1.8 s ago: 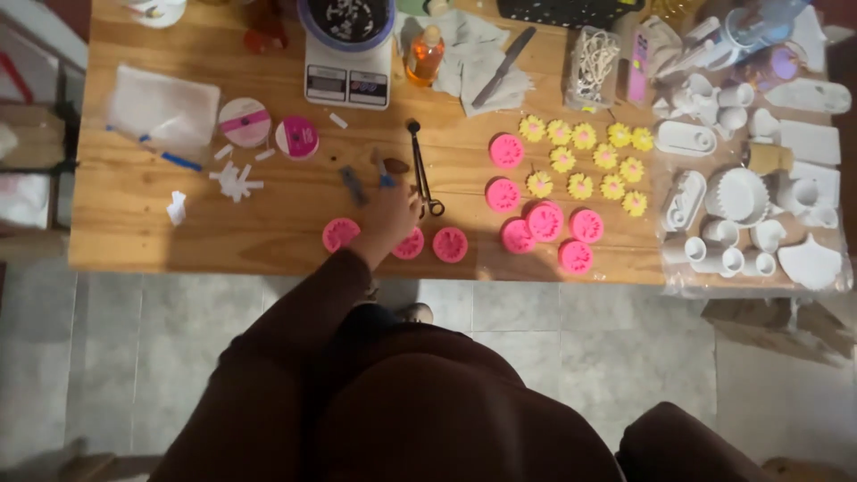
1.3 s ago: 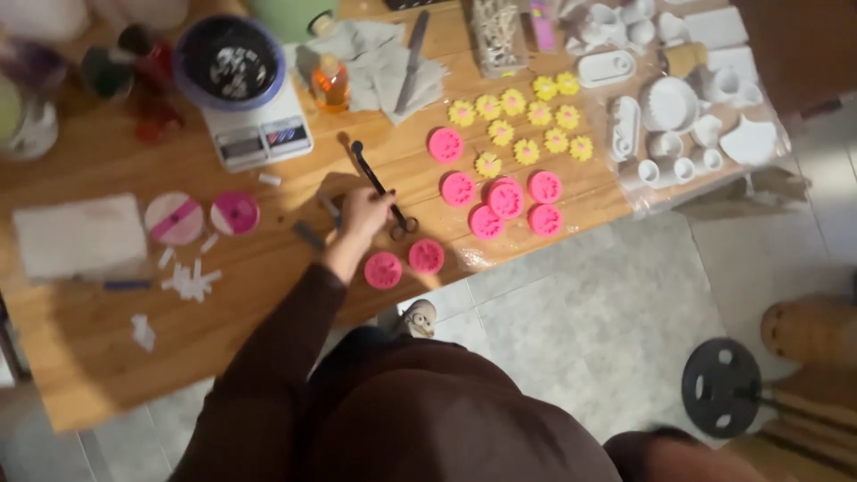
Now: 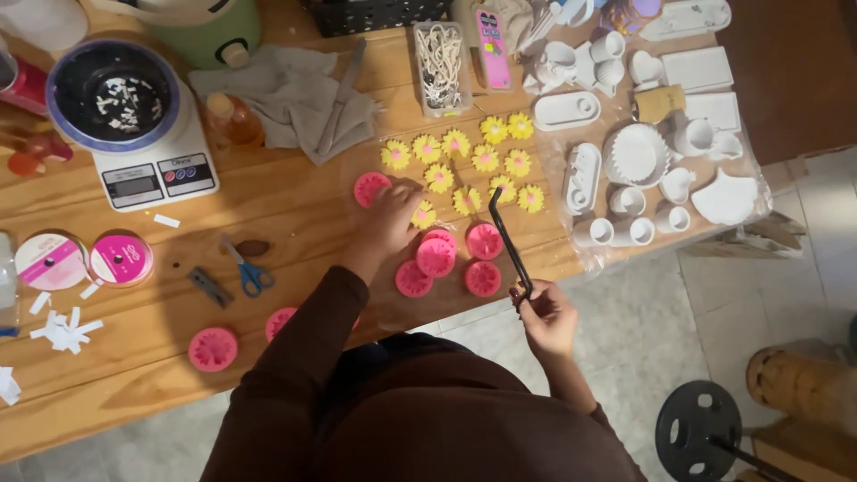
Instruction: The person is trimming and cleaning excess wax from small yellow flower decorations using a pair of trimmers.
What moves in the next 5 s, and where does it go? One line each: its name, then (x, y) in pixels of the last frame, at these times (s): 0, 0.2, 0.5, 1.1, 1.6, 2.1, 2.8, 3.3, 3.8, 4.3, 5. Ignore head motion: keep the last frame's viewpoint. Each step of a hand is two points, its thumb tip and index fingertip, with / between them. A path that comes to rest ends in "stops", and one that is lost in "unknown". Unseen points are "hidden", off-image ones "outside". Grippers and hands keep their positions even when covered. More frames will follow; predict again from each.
black wick trimmer: (509, 245) (500, 242) (434, 205) (270, 258) (201, 243) (140, 181) (161, 137) (167, 132) (177, 138) (189, 131) (483, 277)
yellow wax flower: (422, 214) (420, 211) (423, 260) (282, 326) (94, 181) (98, 138) (101, 98) (108, 97) (107, 98) (90, 86) (396, 214)
left hand: (418, 228)/(424, 193) (421, 229)/(424, 192) (414, 290)/(406, 246) (256, 393)/(214, 346) (29, 216)/(30, 179) (28, 166)/(5, 97) (33, 109)/(28, 59) (48, 105)/(46, 58) (53, 107)/(53, 62) (58, 99)/(42, 57) (395, 230)/(395, 194)
right hand: (522, 298)/(526, 290) (515, 294)/(517, 287) (454, 259)/(454, 251) (303, 318)/(304, 310) (231, 286)/(234, 270) (179, 217)/(198, 218) (198, 155)/(211, 170) (202, 147)/(213, 161) (215, 162)/(227, 170) (224, 138)/(212, 174) (503, 323)/(463, 326)

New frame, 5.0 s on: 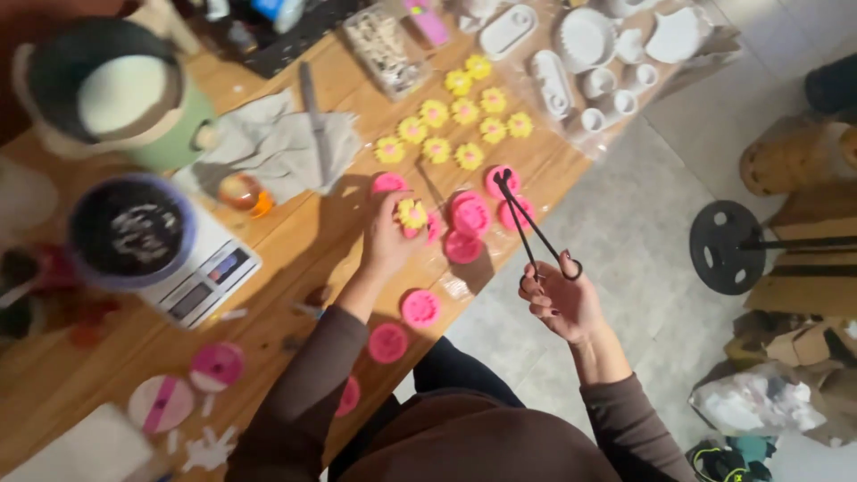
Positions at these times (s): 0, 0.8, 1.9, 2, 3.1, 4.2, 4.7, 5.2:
black wick trimmer: (526, 226) (602, 180) (256, 238) (230, 280) (189, 255) (194, 255) (204, 252) (193, 247)
yellow wax flower: (411, 213) (432, 174) stops
yellow wax flower: (437, 150) (444, 151) (229, 315) (169, 318) (126, 259) (129, 256) (127, 259) (107, 266)
left hand: (425, 228)/(408, 196) (465, 161)/(463, 125) (204, 367)/(178, 312) (118, 359)/(113, 320) (57, 256)/(72, 244) (69, 249)/(87, 240) (69, 251)/(87, 243) (35, 274)/(62, 252)
right hand: (566, 255)/(531, 276) (647, 205)/(612, 225) (282, 316)/(278, 302) (289, 327)/(279, 309) (234, 254)/(248, 262) (234, 256)/(250, 262) (248, 256)/(266, 256) (225, 232)/(236, 270)

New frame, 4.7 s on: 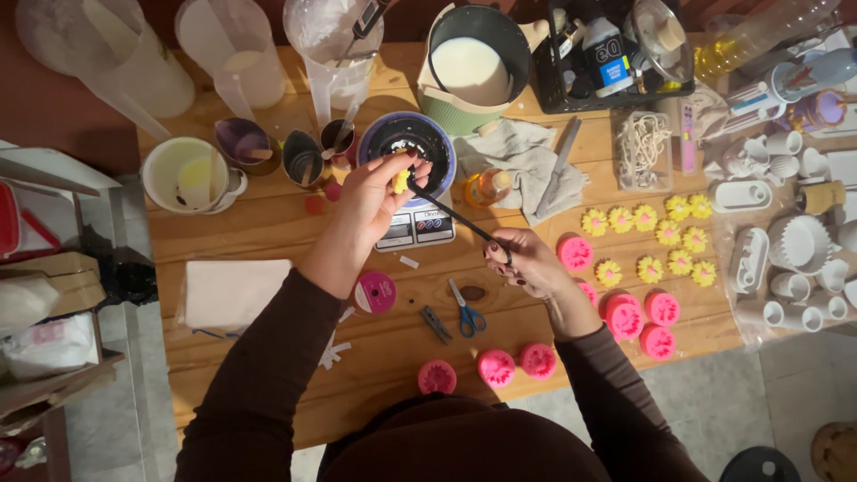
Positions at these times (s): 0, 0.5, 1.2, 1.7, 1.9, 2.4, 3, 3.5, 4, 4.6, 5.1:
black wick trimmer: (459, 218) (455, 209) (711, 388) (796, 432) (799, 423) (779, 380) (579, 312) (455, 290) (468, 252) (509, 291) (464, 237)
yellow wax flower: (400, 179) (375, 169) (565, 271) (612, 272) (615, 276) (622, 252) stops
yellow wax flower: (649, 269) (649, 269) (649, 269) (649, 269) (649, 269) (676, 308) (522, 360) (436, 353) (443, 312) (403, 236) (402, 177)
left hand: (406, 156)/(414, 158) (365, 149)/(380, 146) (589, 298)/(597, 264) (638, 294)/(653, 268) (641, 302)/(656, 278) (691, 331)/(709, 304) (530, 331)/(574, 337) (423, 317)/(468, 316) (418, 316)/(444, 310) (395, 253)/(402, 223) (405, 173)/(408, 161)
right hand: (490, 248)/(492, 255) (488, 219)/(463, 247) (736, 446)/(679, 432) outside/(768, 469) outside/(774, 462) (769, 429)/(760, 423) (551, 365)/(562, 361) (472, 352)/(466, 341) (470, 307)/(477, 298) (537, 338)/(524, 318) (498, 271)/(490, 273)

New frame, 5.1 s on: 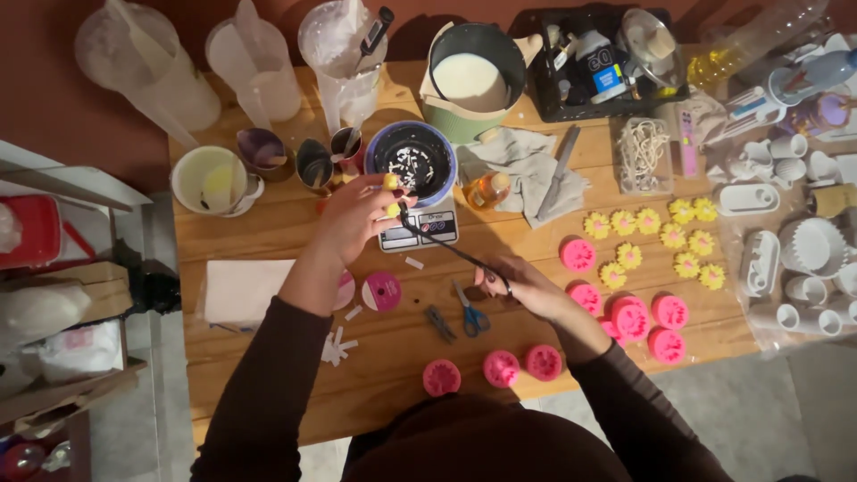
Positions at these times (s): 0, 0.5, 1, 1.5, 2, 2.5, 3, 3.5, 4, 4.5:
black wick trimmer: (453, 249) (450, 217) (447, 206) (447, 208) (447, 209) (463, 213) (587, 357) (775, 445) (802, 423) (794, 402)
yellow wax flower: (392, 194) (393, 178) (393, 173) (393, 174) (393, 171) (388, 174) (460, 261) (635, 296) (650, 298) (648, 276)
left hand: (391, 190)/(395, 179) (391, 173)/(397, 161) (394, 168)/(398, 158) (394, 168)/(397, 158) (393, 165)/(398, 158) (389, 174)/(393, 155) (471, 274)/(478, 246) (661, 321)/(669, 294) (672, 315)/(691, 291) (618, 264)/(623, 230)
right hand: (485, 280)/(480, 283) (486, 237)/(474, 251) (486, 226)/(476, 243) (484, 227)/(481, 242) (476, 231)/(482, 243) (496, 227)/(474, 254) (622, 411)/(579, 409) outside (845, 480)/(785, 469) (840, 458)/(776, 446)

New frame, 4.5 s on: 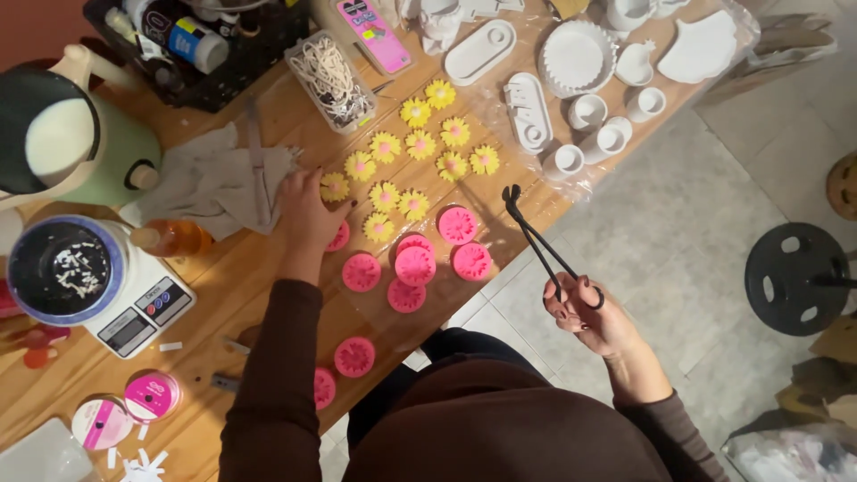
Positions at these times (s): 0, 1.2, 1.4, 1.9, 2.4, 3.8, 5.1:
black wick trimmer: (541, 245) (106, 375) (95, 385) (82, 340) (66, 303) (76, 299) (86, 298)
yellow wax flower: (333, 187) (132, 423) (66, 382) (23, 312) (38, 287) (37, 287) (44, 288)
left hand: (350, 204)/(322, 171) outside/(41, 447) (9, 454)/outside outside outside outside outside
right hand: (589, 282)/(551, 296) (130, 443)/(146, 430) (139, 431)/(153, 408) (121, 356)/(149, 350) (100, 313)/(129, 313) (109, 305)/(131, 305) (125, 307)/(149, 304)

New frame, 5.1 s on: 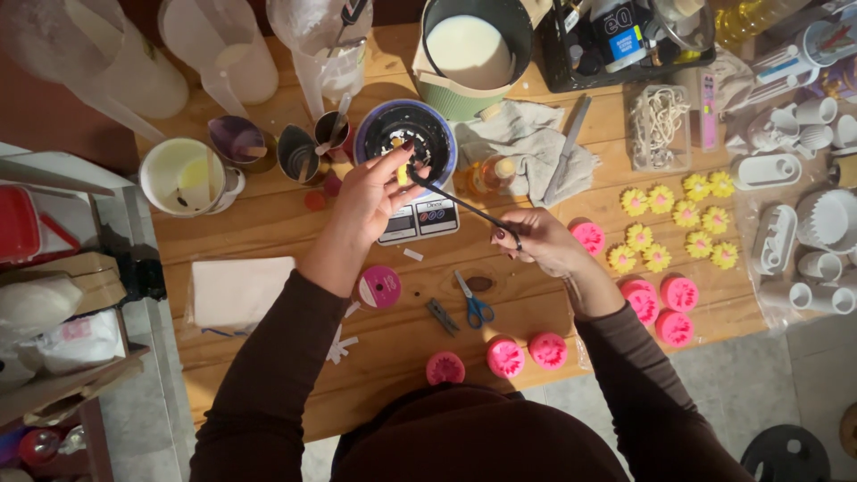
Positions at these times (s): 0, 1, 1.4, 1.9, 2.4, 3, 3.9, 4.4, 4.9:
black wick trimmer: (462, 204) (464, 200) (477, 202) (512, 236) (631, 383) (775, 430) (759, 387) (697, 285) (539, 305)
yellow wax flower: (400, 162) (402, 163) (400, 161) (387, 186) (463, 280) (617, 246) (609, 242) stops
yellow wax flower: (635, 202) (635, 202) (635, 202) (635, 202) (635, 202) (635, 202) (645, 229) (667, 357) (449, 371)
left hand: (404, 149)/(413, 152) (403, 149)/(413, 151) (398, 151)/(409, 152) (371, 177)/(402, 171) (460, 274)/(468, 261) (618, 259)/(619, 234) (646, 248)/(663, 217) (657, 385)/(689, 334) (441, 414)/(456, 335)
right hand: (498, 235)/(499, 241) (500, 231)/(499, 237) (511, 229)/(500, 237) (551, 278)/(520, 275) (645, 446)/(607, 417) outside/(745, 460) (776, 434)/(747, 422) (661, 345)/(674, 346) (505, 380)/(503, 363)

